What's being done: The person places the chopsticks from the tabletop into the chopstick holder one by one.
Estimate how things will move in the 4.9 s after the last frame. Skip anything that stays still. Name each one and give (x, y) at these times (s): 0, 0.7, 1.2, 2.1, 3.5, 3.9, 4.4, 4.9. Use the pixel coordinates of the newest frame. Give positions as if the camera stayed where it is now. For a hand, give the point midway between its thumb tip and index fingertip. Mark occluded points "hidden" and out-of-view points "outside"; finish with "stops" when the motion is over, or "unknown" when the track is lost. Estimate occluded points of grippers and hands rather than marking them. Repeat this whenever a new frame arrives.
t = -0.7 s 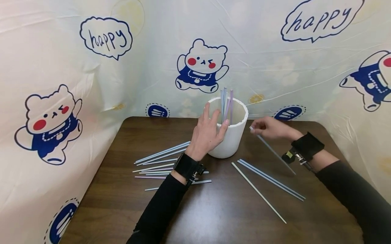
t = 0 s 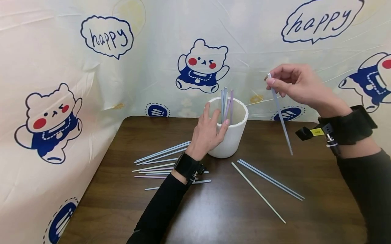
light blue chopstick: (281, 116) (266, 57) (235, 85) (233, 108) hidden hidden hidden hidden
right hand: (268, 83) (270, 27) (234, 54) (231, 86) (250, 109) (246, 149) (245, 161) (243, 161)

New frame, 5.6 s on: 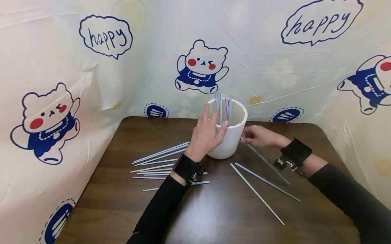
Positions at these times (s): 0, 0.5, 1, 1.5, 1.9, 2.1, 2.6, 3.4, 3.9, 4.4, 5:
light blue chopstick: (266, 161) (271, 146) (266, 117) (255, 78) (241, 75) (236, 82) (227, 95) (225, 110) (226, 112) hidden hidden
right hand: (243, 142) (249, 122) (254, 80) (255, 37) (245, 39) (237, 47) (226, 63) (221, 88) (225, 92) (246, 107) (242, 165)

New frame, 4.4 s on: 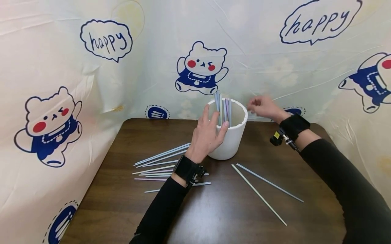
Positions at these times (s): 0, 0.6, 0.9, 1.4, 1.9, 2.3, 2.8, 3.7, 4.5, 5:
light blue chopstick: (270, 183) (270, 183) (270, 183) (269, 179) (266, 169) (262, 153) (255, 105) (238, 93) (233, 112) (232, 112)
right hand: (247, 107) (244, 165) (243, 169) (242, 164) (245, 156) (246, 128) (249, 63) (238, 71) (232, 98) (234, 95)

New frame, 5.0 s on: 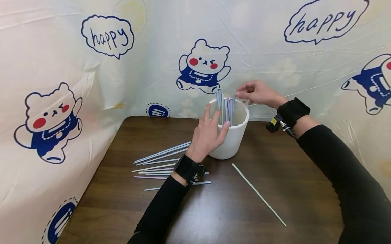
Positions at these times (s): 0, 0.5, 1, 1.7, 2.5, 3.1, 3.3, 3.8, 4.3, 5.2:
pale green chopstick: (259, 195) (259, 195) (259, 195) (260, 197) (260, 112) (240, 62) (229, 81) (219, 106) (218, 112) hidden
right hand: (237, 95) (256, 137) (241, 169) (239, 170) (258, 67) (247, 34) (231, 53) (213, 85) (210, 96) (223, 83)

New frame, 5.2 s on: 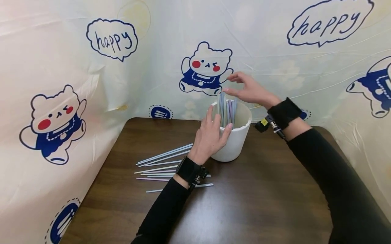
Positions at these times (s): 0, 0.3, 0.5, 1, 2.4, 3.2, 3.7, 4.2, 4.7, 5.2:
light blue chopstick: (180, 188) (180, 188) (180, 188) (180, 188) (182, 189) (188, 149) (198, 90) (218, 78) (216, 98) (220, 111)
left hand: (225, 122) (225, 121) (225, 121) (223, 118) (209, 188) (209, 155) (200, 69) (216, 48) (213, 72) (215, 91)
right hand: (226, 85) (234, 96) (233, 104) (237, 111) (233, 116) stops

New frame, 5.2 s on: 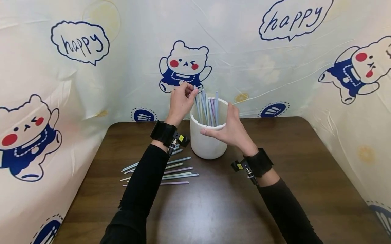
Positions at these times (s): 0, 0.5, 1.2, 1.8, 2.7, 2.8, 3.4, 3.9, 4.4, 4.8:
light blue chopstick: (164, 178) (164, 178) (164, 178) (165, 176) hidden hidden (188, 89) (188, 80) (194, 95) (194, 105)
left hand: (195, 90) (198, 95) (187, 132) (194, 174) (192, 156) (192, 151) (191, 83) (191, 50) (196, 67) (195, 81)

